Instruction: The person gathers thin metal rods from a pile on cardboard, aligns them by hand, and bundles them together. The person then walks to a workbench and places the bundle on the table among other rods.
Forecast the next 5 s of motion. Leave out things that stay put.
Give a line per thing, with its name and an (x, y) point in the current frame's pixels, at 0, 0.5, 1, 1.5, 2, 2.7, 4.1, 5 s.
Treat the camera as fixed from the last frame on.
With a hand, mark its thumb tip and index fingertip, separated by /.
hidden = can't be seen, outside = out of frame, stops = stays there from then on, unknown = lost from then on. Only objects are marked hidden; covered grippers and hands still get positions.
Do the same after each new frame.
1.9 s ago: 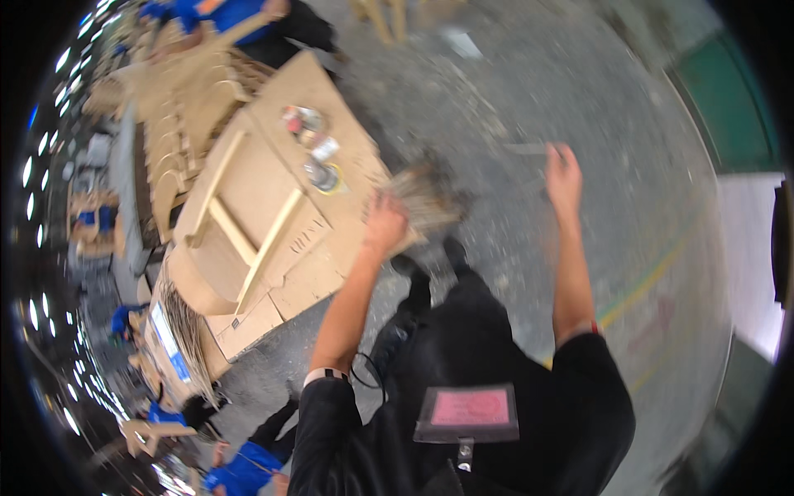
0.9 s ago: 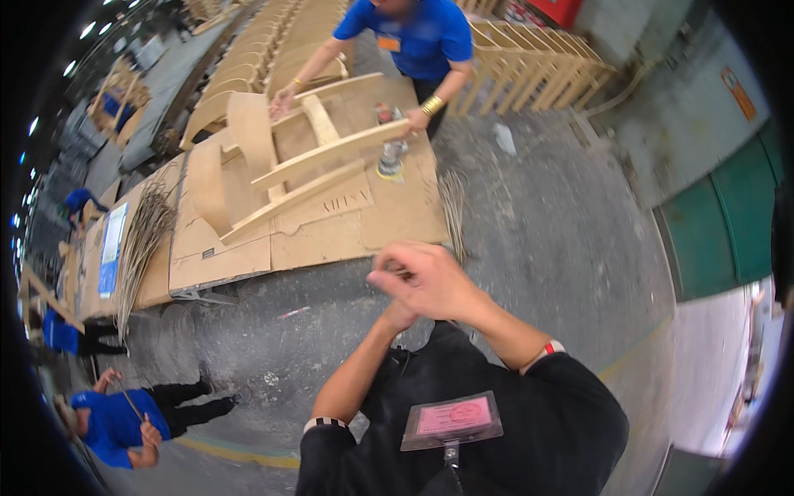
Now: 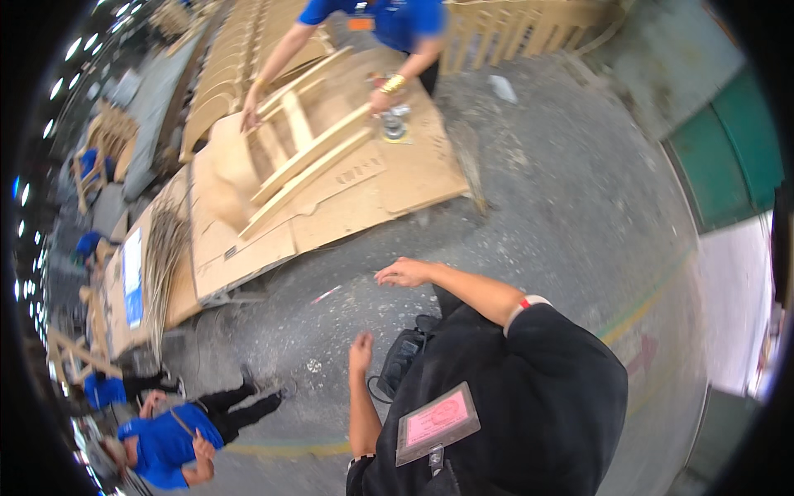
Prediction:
long U-shaped metal hook rod: (376, 277) (373, 261) (360, 234) (354, 251) (339, 271) (340, 294) (328, 217) (463, 115)
left hand: (369, 337)/(366, 334) (390, 403)/(396, 406) (346, 253)/(347, 249) (343, 338)/(347, 343) (349, 326)/(360, 328) (335, 281)/(352, 285) (184, 269)/(185, 268) (271, 294)/(281, 292)
right hand: (382, 282)/(377, 281) (393, 262)/(386, 263) (377, 227)/(372, 228) (369, 248)/(366, 249) (349, 264)/(350, 266) (305, 308)/(302, 299) (564, 132)/(563, 125) (425, 139)/(418, 96)

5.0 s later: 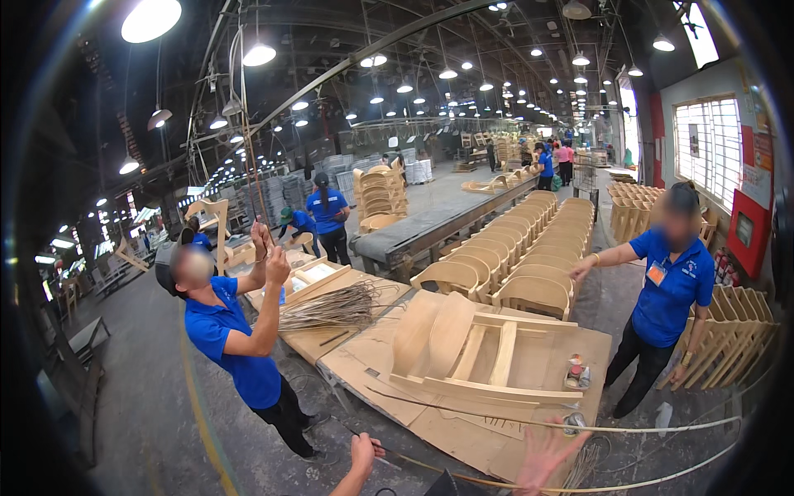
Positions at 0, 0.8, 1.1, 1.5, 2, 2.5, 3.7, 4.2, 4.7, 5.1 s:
long U-shaped metal hook rod: (595, 459) (565, 189) (487, 242) (457, 254) (434, 137) (353, 151) (275, 147) (293, 197) hidden hidden
left hand: (364, 434)/(371, 441) (450, 397)/(432, 372) (435, 391)/(461, 404) (407, 376)/(412, 388) (388, 211)/(403, 213) (317, 186)/(330, 185) (247, 166)/(259, 157) (258, 225)/(272, 211) outside outside
right hand: (548, 472)/(581, 427) (564, 293)/(523, 235) (491, 313)/(461, 261) (447, 362)/(444, 357) (476, 224)/(466, 217) (410, 184)/(413, 171) (296, 139)/(304, 141) (331, 264)/(340, 248) outside outside

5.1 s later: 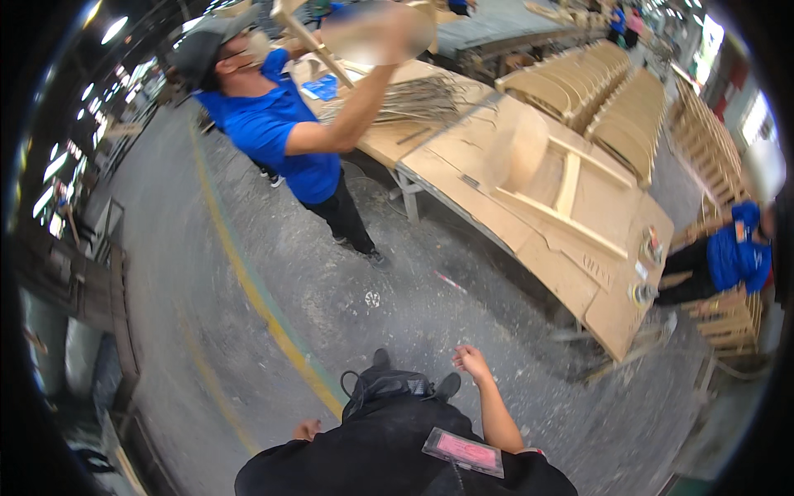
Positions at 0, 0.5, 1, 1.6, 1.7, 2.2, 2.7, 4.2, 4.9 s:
left hand: (324, 411)/(322, 417) (267, 306)/(271, 301) (229, 314)/(232, 317) (224, 241)/(227, 246) (229, 209)/(230, 214) (321, 110)/(323, 113) (366, 98)/(363, 104) (357, 104)/(359, 108) (346, 99)/(350, 99)
right hand: (461, 347)/(455, 349) (400, 268)/(399, 271) (345, 293)/(348, 291) (260, 161)/(265, 164) (279, 155)/(283, 158) (372, 126)/(373, 130) (377, 111)/(376, 112) (368, 111)/(369, 114) (366, 103)/(363, 106)

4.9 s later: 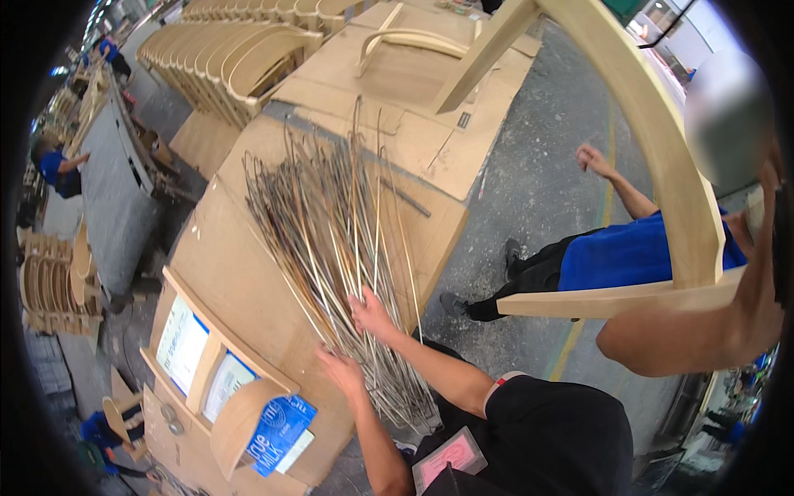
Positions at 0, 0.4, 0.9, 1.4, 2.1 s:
left hand: (337, 350)/(330, 345) (345, 348)/(351, 348) (366, 364)/(359, 363) (403, 431)/(401, 428) (510, 467)/(506, 463)
right hand: (349, 298)/(352, 304) (357, 301)/(364, 307) (374, 321)/(377, 325) (459, 358)/(463, 363) (464, 394)/(465, 392)

